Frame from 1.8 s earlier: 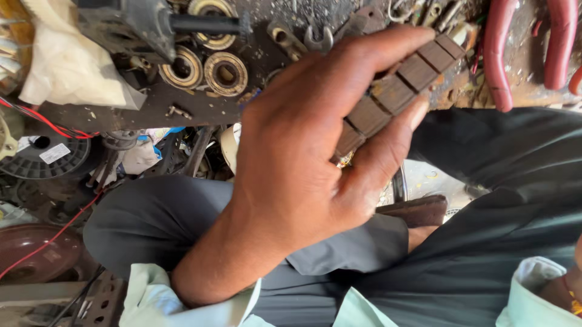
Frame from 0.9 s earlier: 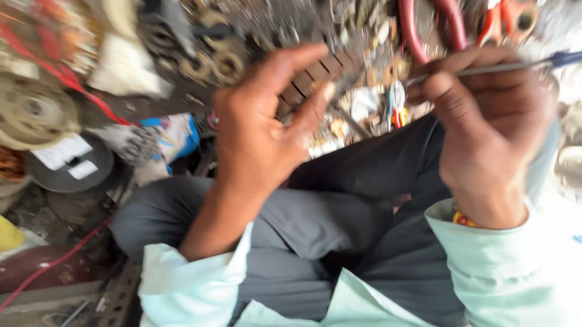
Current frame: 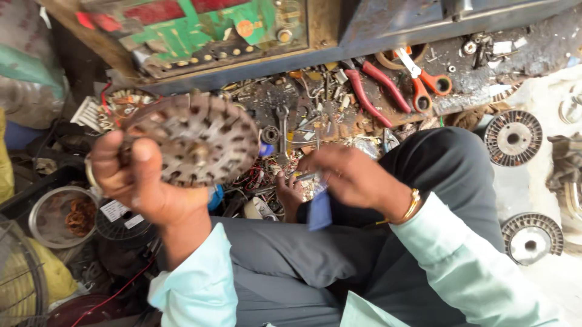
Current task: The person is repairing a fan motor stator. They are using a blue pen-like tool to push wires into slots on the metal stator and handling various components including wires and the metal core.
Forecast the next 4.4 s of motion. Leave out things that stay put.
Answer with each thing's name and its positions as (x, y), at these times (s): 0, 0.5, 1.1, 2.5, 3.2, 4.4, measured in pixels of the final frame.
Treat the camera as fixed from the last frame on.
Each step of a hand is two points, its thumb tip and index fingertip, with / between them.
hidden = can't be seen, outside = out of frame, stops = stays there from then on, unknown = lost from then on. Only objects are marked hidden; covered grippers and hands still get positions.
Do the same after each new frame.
round slotted metal stator core: (193, 141) (198, 132) (208, 117) (277, 153) (292, 150) (299, 150)
blue-handled screwdriver: (320, 195) (276, 164) (312, 138) (381, 150) (369, 162) (371, 102)
left hand: (145, 149)/(114, 140) (154, 135)/(129, 127) (164, 120)/(142, 113) (272, 138)/(265, 125) (287, 147)/(286, 120) (297, 143)/(294, 116)
right hand: (326, 175)/(308, 166) (289, 157)/(277, 144) (310, 125)/(311, 117) (361, 132)/(360, 119) (331, 137)/(328, 128) (324, 123)/(327, 121)

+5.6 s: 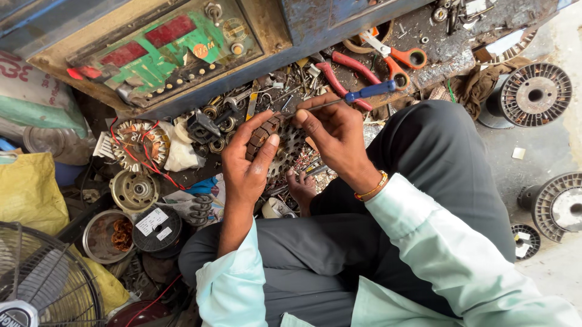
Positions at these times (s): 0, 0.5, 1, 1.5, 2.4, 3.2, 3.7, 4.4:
round slotted metal stator core: (277, 145) (275, 144) (274, 145) (270, 147) (259, 139) (271, 141) (274, 141) (276, 141)
blue-handled screwdriver: (350, 96) (315, 164) (338, 140) (315, 161) (300, 150) (343, 120) (339, 114) (342, 105)
left hand: (276, 137)/(270, 113) (275, 137)/(269, 114) (272, 138)/(266, 116) (273, 139)/(265, 115) (263, 129)/(256, 111) (271, 133)/(259, 114) (277, 132)/(265, 111) (279, 132)/(266, 112)
right hand: (301, 116)/(299, 111) (285, 129)/(301, 126) (303, 114)/(318, 108) (282, 131)/(287, 125) (277, 125)/(286, 114) (293, 126)/(289, 115) stops

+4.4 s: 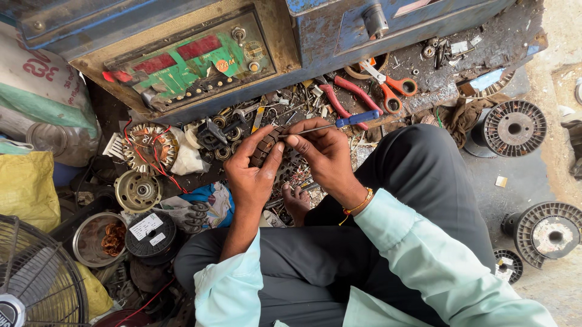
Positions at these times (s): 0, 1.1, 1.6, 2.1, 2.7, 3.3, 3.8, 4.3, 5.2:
blue-handled screwdriver: (339, 123) (335, 137) (309, 164) (325, 131) (335, 135) (331, 116) (339, 130) (340, 147) (340, 139)
right hand: (292, 140)/(293, 133) (292, 141)/(291, 131) (303, 156)/(284, 135) (291, 138)/(292, 131) (293, 140)/(293, 131) (292, 134)/(293, 132) (295, 142)/(296, 136) stops

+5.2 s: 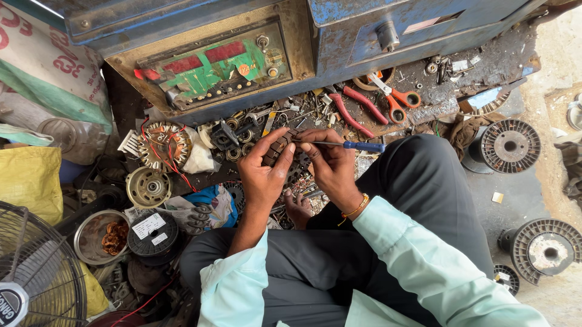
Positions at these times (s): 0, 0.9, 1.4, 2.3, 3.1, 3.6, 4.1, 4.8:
blue-handled screwdriver: (347, 144) (344, 149) (337, 168) (344, 143) (339, 133) (348, 136) (349, 142) (347, 149)
right hand: (304, 146)/(304, 140) (300, 148)/(303, 140) (315, 140)/(311, 129) (305, 146)/(307, 138) (302, 139)/(304, 133) (310, 136)/(310, 133) (306, 145)/(304, 137) (305, 146)/(306, 140)

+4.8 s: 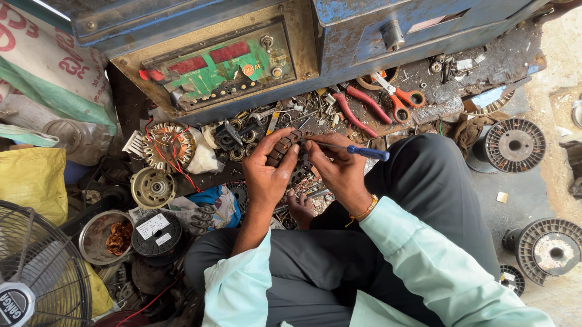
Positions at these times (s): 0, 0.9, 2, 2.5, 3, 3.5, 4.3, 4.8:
blue-handled screwdriver: (351, 149) (347, 153) (343, 159) (333, 157) (353, 147) (333, 160) (358, 155) (341, 174)
right hand: (309, 146)/(309, 140) (307, 149)/(307, 143) (306, 146)/(307, 135) (304, 147)/(305, 134) (313, 138)/(312, 126) (304, 151)/(302, 133) (318, 143)/(311, 134) (313, 141)/(309, 132)

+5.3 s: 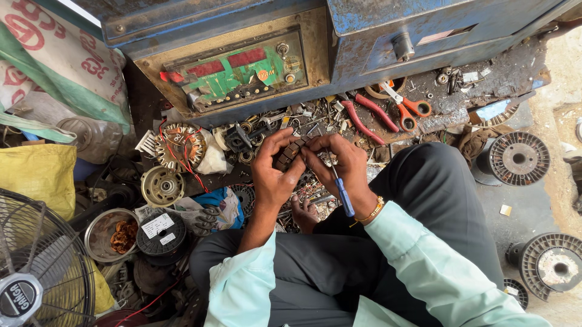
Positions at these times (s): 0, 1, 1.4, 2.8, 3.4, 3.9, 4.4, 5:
round slotted metal stator core: (294, 158) (301, 159) (297, 161) (301, 155) stops
blue-handled screwdriver: (339, 183) (356, 180) (325, 151) (370, 148) (364, 132) (368, 135) (349, 145) (350, 102)
left hand: (302, 155)/(290, 129) (293, 159)/(283, 125) (291, 159)/(278, 121) (297, 153)/(293, 128) stops
right hand: (304, 152)/(315, 147) (333, 142)/(334, 152) (323, 147)/(332, 155) (335, 143)/(335, 135) (329, 141)/(331, 133) (329, 140)/(331, 133) (323, 144)/(322, 135) (320, 130)/(321, 124)

